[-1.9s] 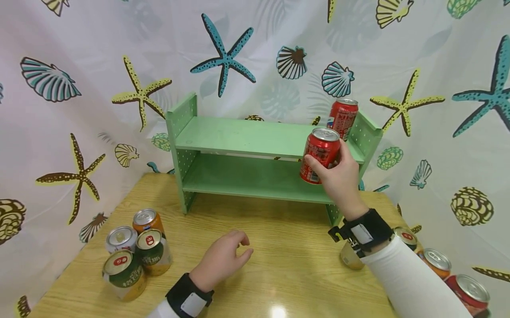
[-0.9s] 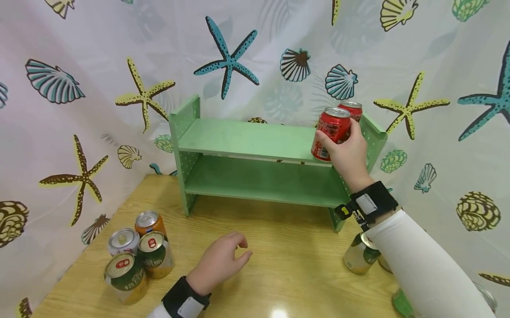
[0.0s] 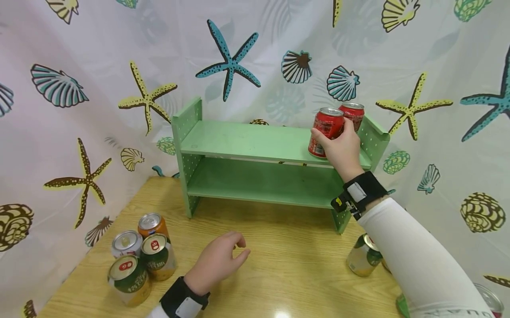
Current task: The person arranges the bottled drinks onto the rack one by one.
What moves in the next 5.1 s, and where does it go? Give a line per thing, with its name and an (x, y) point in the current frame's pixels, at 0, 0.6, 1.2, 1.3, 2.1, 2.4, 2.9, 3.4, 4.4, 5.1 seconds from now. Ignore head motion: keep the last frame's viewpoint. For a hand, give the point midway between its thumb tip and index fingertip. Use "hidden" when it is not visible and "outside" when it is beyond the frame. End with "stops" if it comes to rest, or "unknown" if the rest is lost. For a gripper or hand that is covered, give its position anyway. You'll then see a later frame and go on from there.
left hand: (250, 247) (250, 249) (250, 250) (250, 250) (250, 251) (248, 249) (246, 248) (244, 245) (208, 227) (187, 227)
right hand: (322, 125) (321, 125) (324, 123) (323, 123) (324, 125) (328, 129) (335, 136) (326, 158) (317, 198) (320, 211)

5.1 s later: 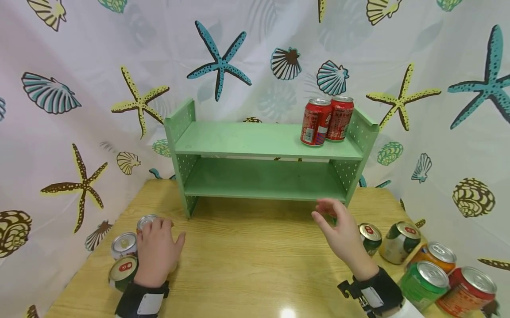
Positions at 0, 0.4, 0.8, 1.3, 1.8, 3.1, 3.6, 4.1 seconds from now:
green and gold can: hidden hidden hidden (166, 256) (168, 255) (207, 248) (230, 244) (251, 243)
left hand: (184, 227) (181, 229) (179, 234) (178, 241) (178, 242) (214, 234) (237, 233) (259, 233)
right hand: (314, 205) (314, 207) (315, 207) (315, 208) (315, 209) (277, 231) (267, 235) (261, 239)

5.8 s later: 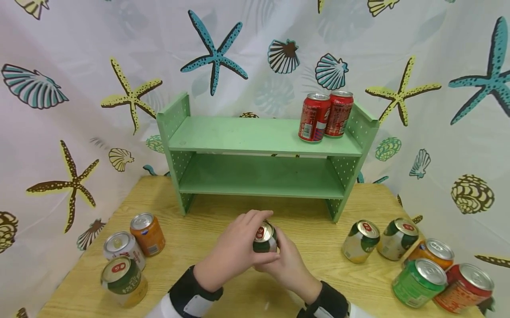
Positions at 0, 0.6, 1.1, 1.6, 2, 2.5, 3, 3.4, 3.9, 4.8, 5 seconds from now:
green and gold can: (265, 242) (271, 234) (281, 212) (286, 181) (286, 154) (296, 131) (293, 123) stops
left hand: (276, 230) (256, 233) (250, 238) (248, 242) (250, 244) (249, 247) (249, 249) (249, 252) (250, 254) stops
right hand: (259, 238) (265, 228) (275, 206) (280, 178) (280, 151) (290, 130) (289, 121) (286, 122) (285, 123) (289, 124) (290, 123)

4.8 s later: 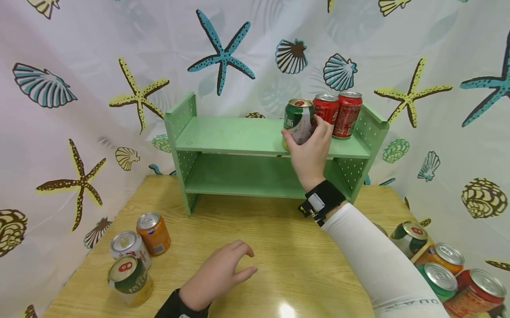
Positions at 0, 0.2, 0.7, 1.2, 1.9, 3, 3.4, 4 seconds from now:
left hand: (257, 259) (258, 259) (258, 260) (258, 262) (258, 263) (219, 227) (182, 214) (175, 217)
right hand: (297, 125) (297, 124) (298, 123) (297, 120) (296, 119) (299, 153) (295, 179) (299, 214)

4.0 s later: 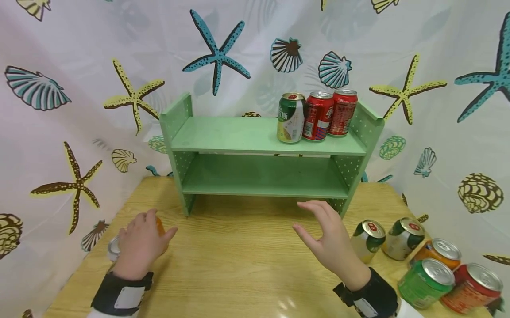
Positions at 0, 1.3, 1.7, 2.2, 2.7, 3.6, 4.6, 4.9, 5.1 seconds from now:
orange soda can: (159, 229) (159, 229) (159, 229) (159, 229) (167, 251) (195, 238) (246, 255) (258, 252) (260, 250)
left hand: (172, 218) (173, 211) (173, 211) (171, 217) (165, 229) (192, 216) (236, 231) (247, 234) (251, 234)
right hand: (296, 213) (312, 228) (315, 228) (315, 230) (318, 231) (300, 233) (248, 236) stops

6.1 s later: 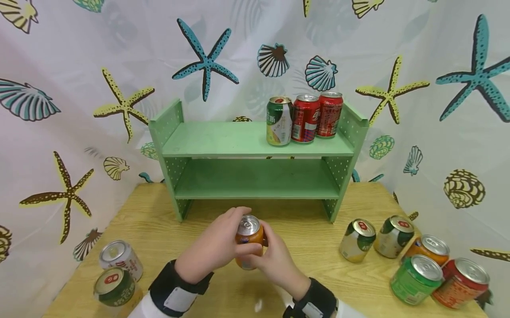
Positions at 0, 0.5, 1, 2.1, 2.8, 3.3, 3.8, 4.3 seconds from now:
orange soda can: (249, 240) (257, 233) (263, 226) (255, 149) (246, 127) (245, 123) (247, 118) (247, 116)
left hand: (258, 225) (245, 221) (242, 227) (237, 242) (240, 247) (242, 250) (245, 254) (245, 257)
right hand: (247, 231) (255, 224) (260, 217) (253, 144) (244, 123) (245, 120) (249, 114) (250, 112)

